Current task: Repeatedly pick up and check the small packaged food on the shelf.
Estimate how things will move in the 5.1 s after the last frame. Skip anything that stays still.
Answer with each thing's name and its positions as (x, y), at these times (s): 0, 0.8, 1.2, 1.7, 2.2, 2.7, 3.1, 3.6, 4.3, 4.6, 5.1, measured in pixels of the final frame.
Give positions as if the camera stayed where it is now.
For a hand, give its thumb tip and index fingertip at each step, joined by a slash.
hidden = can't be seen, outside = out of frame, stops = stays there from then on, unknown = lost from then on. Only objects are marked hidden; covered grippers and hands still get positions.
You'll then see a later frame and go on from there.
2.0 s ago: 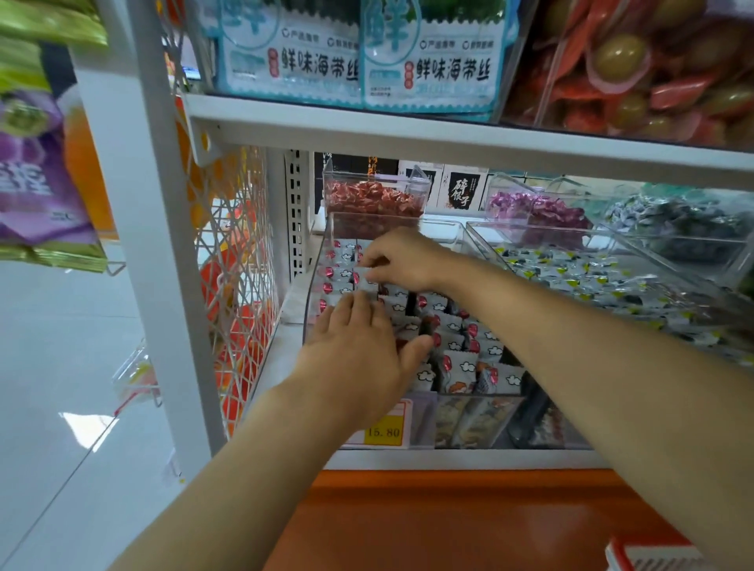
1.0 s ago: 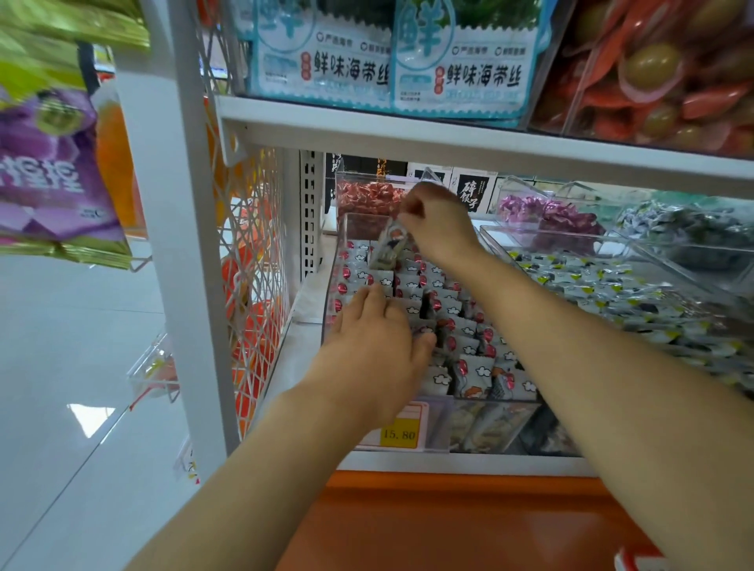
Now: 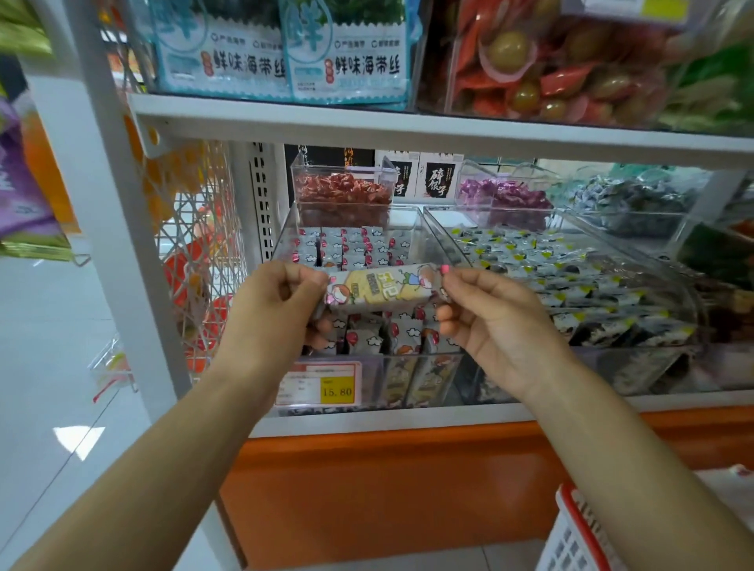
small white and yellow snack packet: (382, 286) (385, 285) (401, 289) (402, 285) (402, 295) (403, 315) (381, 297) (444, 245) (413, 221) (349, 224) (330, 244)
left hand: (319, 269)/(326, 293) (336, 269)/(354, 279) (345, 294)/(361, 278) (348, 292)/(360, 269) (370, 309)/(379, 275) (374, 303)/(383, 290) (339, 273)/(355, 294) (384, 274)/(351, 264) (386, 275)/(350, 274) (382, 278)/(351, 270) (366, 284)/(334, 255)
right hand: (439, 281)/(430, 278) (432, 281)/(429, 280) (453, 270)/(451, 287) (452, 281)/(454, 261) (437, 279)/(435, 259) (426, 281)/(430, 299) (394, 311)/(400, 265) (461, 238)/(472, 233) (421, 213)/(433, 202) (343, 214)/(351, 191) (335, 215)/(325, 219)

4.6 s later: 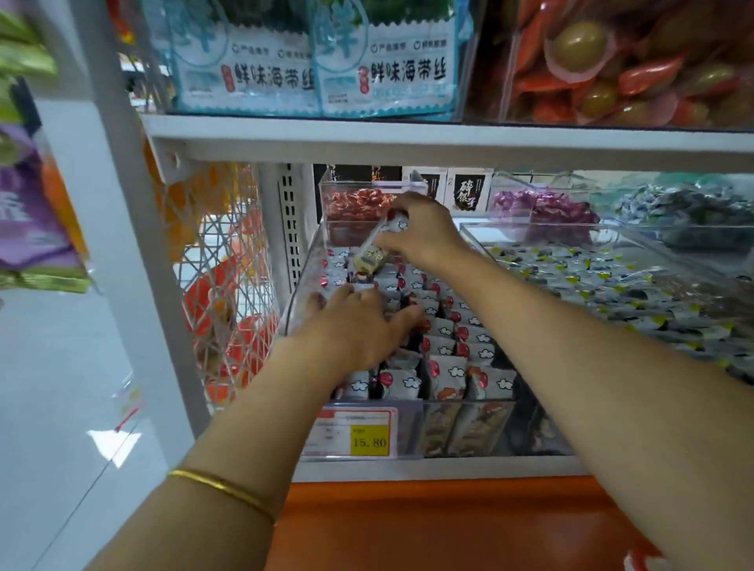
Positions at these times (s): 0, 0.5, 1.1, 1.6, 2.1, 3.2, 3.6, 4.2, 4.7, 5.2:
small white and yellow snack packet: (379, 245) (358, 266) hidden hidden hidden hidden hidden hidden hidden hidden
small white and yellow snack packet: hidden hidden (366, 241) (453, 308) (456, 332) (460, 315) (455, 320) (450, 320) (449, 309) (459, 321)
left hand: (417, 307)/(382, 295) (399, 314)/(363, 280) (391, 306)/(364, 290) (386, 308)/(397, 326) (377, 316)/(398, 325) (381, 297)/(396, 313) (380, 301)/(392, 280) (384, 312)/(406, 280) (377, 304)/(402, 278) (391, 306)/(397, 306)
right hand: (373, 235)/(381, 210) (365, 235)/(354, 239) (363, 213)/(365, 214) (518, 284)/(519, 294) (528, 312)/(517, 302) (538, 298)/(521, 311) (530, 304)/(512, 307) (509, 326)/(510, 301) (518, 319)/(523, 298) (522, 311)/(540, 310)

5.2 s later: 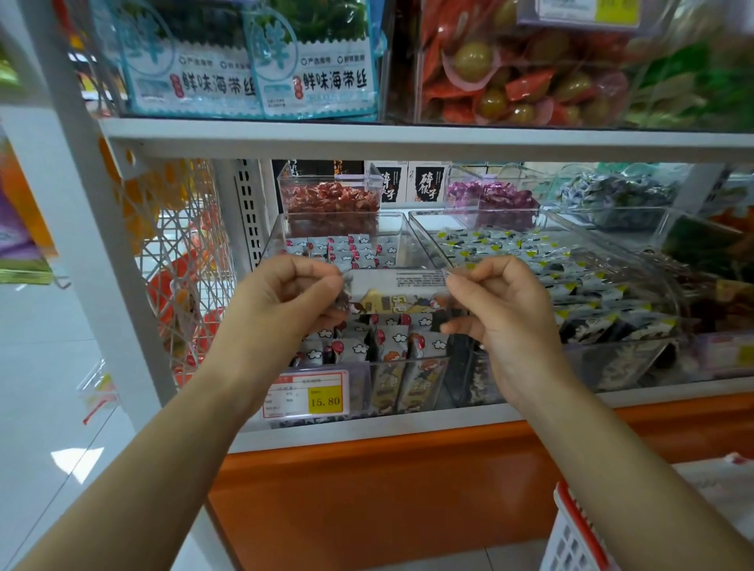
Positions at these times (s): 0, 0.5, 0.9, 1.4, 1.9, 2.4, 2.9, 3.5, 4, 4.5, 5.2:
small white and yellow snack packet: (395, 291) (399, 287) (383, 283) (337, 218) (313, 254) hidden hidden hidden hidden hidden hidden
small white and yellow snack packet: hidden hidden hidden hidden hidden (319, 245) (359, 232) (414, 284) (420, 289) (391, 284) (420, 284)
left hand: (337, 281)/(341, 280) (336, 296)/(344, 260) (338, 285)/(347, 279) (307, 279)/(290, 243) (308, 276)/(304, 252) (307, 273)/(307, 263) (287, 254)/(285, 240) (350, 280)/(369, 293) (352, 276)/(364, 288) (327, 281)/(332, 283) (369, 294)/(366, 283)
right hand: (447, 280)/(460, 278) (454, 284)/(456, 283) (426, 292)/(427, 264) (353, 193)/(362, 199) (309, 240)/(312, 249) (314, 238)/(318, 239) (389, 199)/(390, 202) (472, 268)/(468, 287) (478, 275)/(471, 279) (451, 297)/(440, 267) (474, 268)/(464, 281)

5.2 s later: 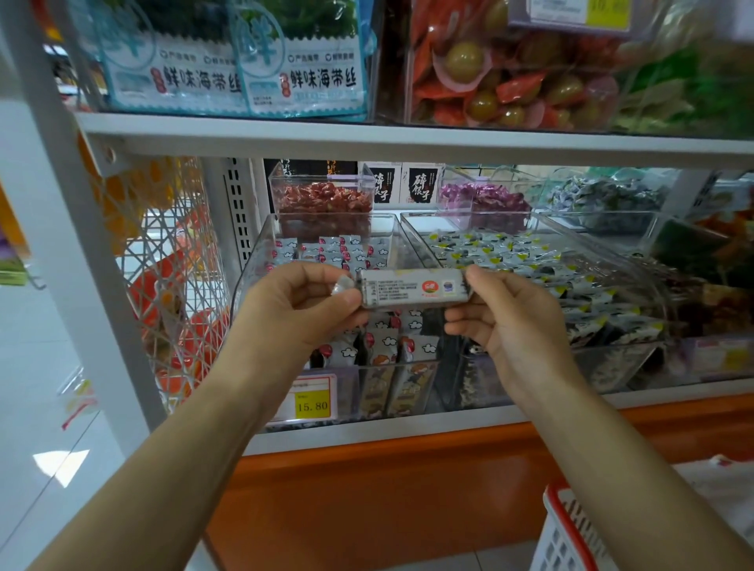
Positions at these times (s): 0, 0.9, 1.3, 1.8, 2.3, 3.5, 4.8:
small white and yellow snack packet: (410, 287) (404, 291) (402, 280) (396, 297) (413, 307) (393, 233) hidden
left hand: (357, 297)/(355, 286) (346, 297)/(347, 280) (347, 303)/(351, 267) (343, 282)/(347, 287) (356, 308)/(370, 276) (339, 258)/(331, 257) (346, 287)/(317, 262)
right hand: (465, 271)/(454, 284) (452, 287)/(452, 260) (446, 297)/(447, 251) (446, 286)/(442, 285) (461, 278)/(460, 301) (407, 228)/(415, 228) (313, 227)/(303, 228)

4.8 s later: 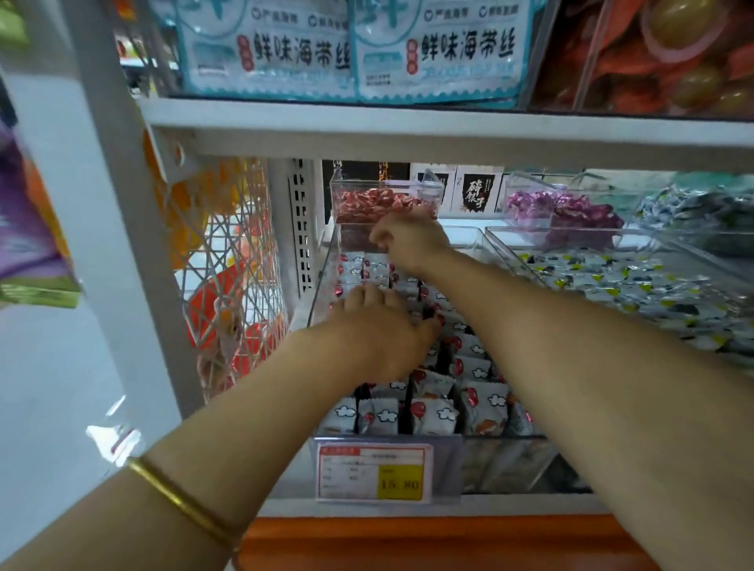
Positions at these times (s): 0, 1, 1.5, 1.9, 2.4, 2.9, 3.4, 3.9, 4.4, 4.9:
small white and yellow snack packet: (434, 416) (437, 396) (536, 380) (523, 394) (494, 384) (500, 387) (530, 417) (504, 399) (510, 406) (506, 418)
left hand: (431, 319)/(391, 283) (420, 386)/(405, 322) (460, 376)/(469, 355) (426, 358)/(468, 426) (390, 349)/(390, 371) (433, 415)/(425, 386) (444, 435)/(462, 421) (404, 401)/(418, 411) (423, 442)/(433, 389) (425, 411)/(447, 398)
right hand: (384, 240)/(372, 241) (426, 369)/(426, 380) (617, 347)/(615, 357) (600, 373)/(599, 387) (597, 382)/(588, 385) (598, 430)/(552, 365) (600, 369)/(568, 382) (594, 397)/(554, 387) (593, 393)/(561, 376) (572, 383)/(565, 385)

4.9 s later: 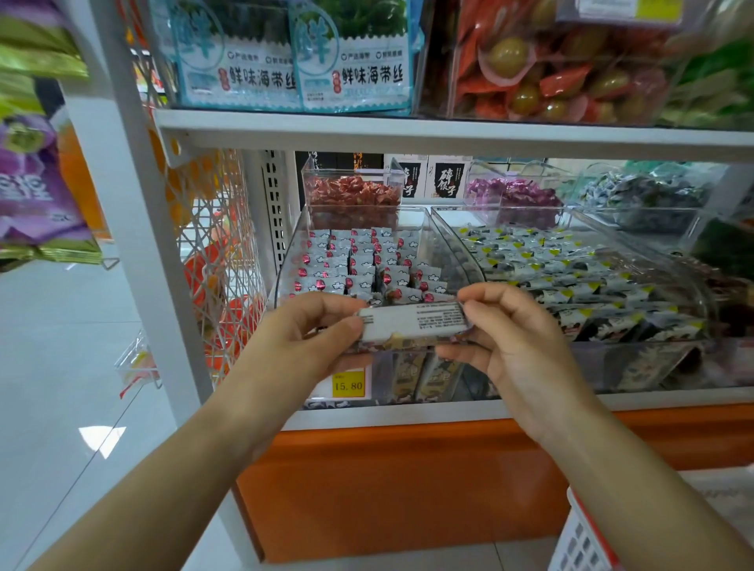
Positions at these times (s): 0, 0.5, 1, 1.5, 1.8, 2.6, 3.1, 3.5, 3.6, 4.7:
small white and yellow snack packet: (411, 324) (398, 307) (397, 300) (368, 339) (368, 339) hidden hidden hidden hidden hidden
small white and yellow snack packet: hidden hidden hidden hidden hidden (403, 290) (378, 291) (388, 285) (388, 287) (404, 299)
left hand: (358, 321)/(374, 314) (337, 301)/(352, 316) (343, 338)/(343, 295) (353, 345)/(346, 297) (354, 343)/(347, 295) (356, 296)/(358, 276) (317, 287)/(328, 286) (334, 303)/(343, 265) (343, 317)/(351, 267) (345, 313)/(352, 304)
right hand: (462, 305)/(452, 302) (442, 309)/(440, 285) (411, 272)/(414, 246) (348, 332)/(349, 323) (369, 281)/(364, 277) (460, 261)/(451, 273) (445, 313)/(431, 295) (449, 309)/(438, 270) (446, 312)/(435, 265) (456, 287)/(441, 289)

